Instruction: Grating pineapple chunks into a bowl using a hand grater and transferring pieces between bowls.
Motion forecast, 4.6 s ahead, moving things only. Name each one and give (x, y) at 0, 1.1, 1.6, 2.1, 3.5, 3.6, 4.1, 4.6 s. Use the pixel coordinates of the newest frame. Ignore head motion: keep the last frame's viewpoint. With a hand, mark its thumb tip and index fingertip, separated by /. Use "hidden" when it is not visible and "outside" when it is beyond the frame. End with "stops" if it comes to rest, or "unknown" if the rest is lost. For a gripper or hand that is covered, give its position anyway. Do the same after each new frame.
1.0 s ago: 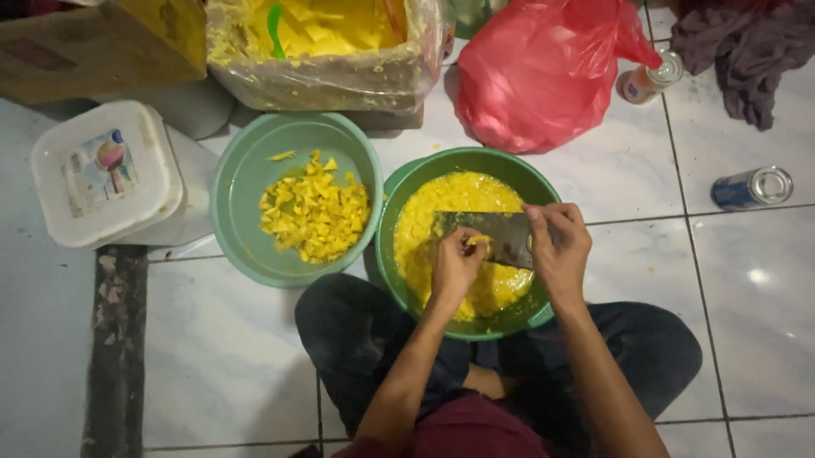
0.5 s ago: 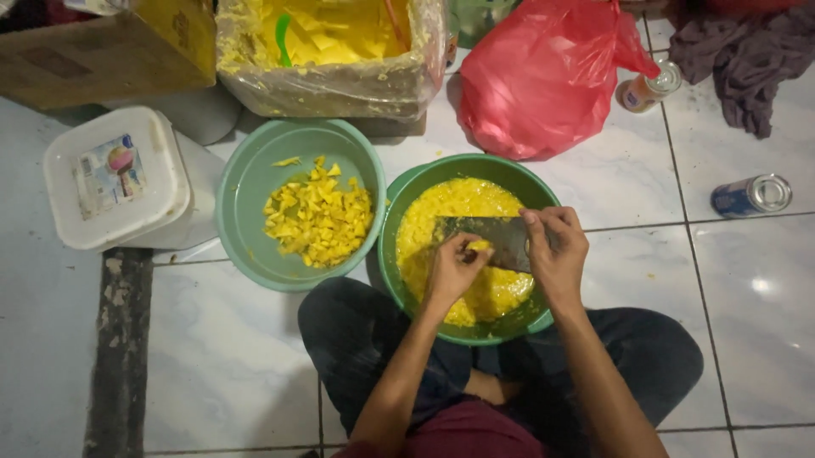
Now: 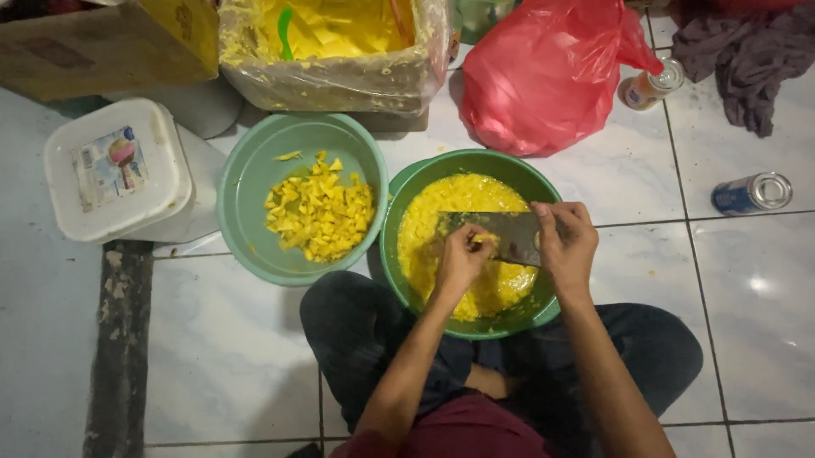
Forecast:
left hand: (489, 243)/(486, 237) (353, 222)/(348, 215) (352, 251)/(322, 226) (354, 250)/(325, 224) (329, 245)/(318, 239) (327, 241)/(319, 233) (317, 224)/(312, 210) (330, 218)/(330, 216)
right hand: (541, 208)/(534, 207) (539, 213)/(533, 213) (551, 215)/(550, 216) (550, 215)/(550, 216) (550, 220)/(551, 221) (550, 218)/(551, 221) (542, 216)/(544, 213) (538, 216)/(541, 216)

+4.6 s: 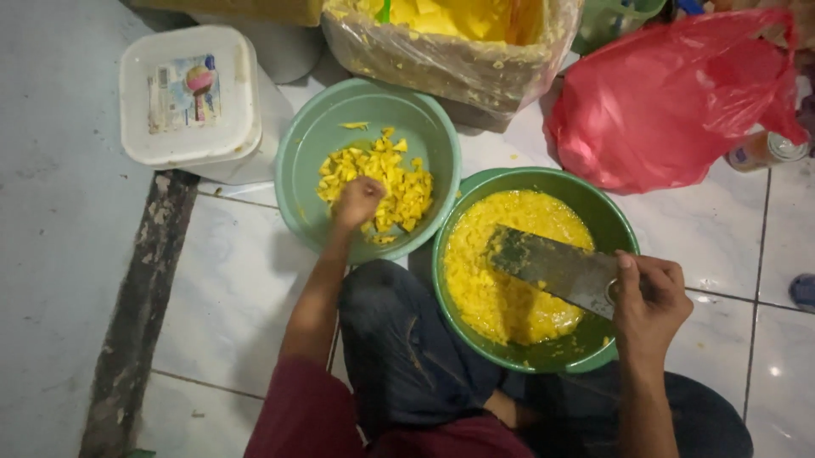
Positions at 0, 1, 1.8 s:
left hand: (379, 194)/(378, 192) (547, 272)/(544, 269) (540, 267)/(534, 274)
right hand: (622, 259)/(623, 259) (608, 252)/(605, 247) (616, 254)/(613, 249)

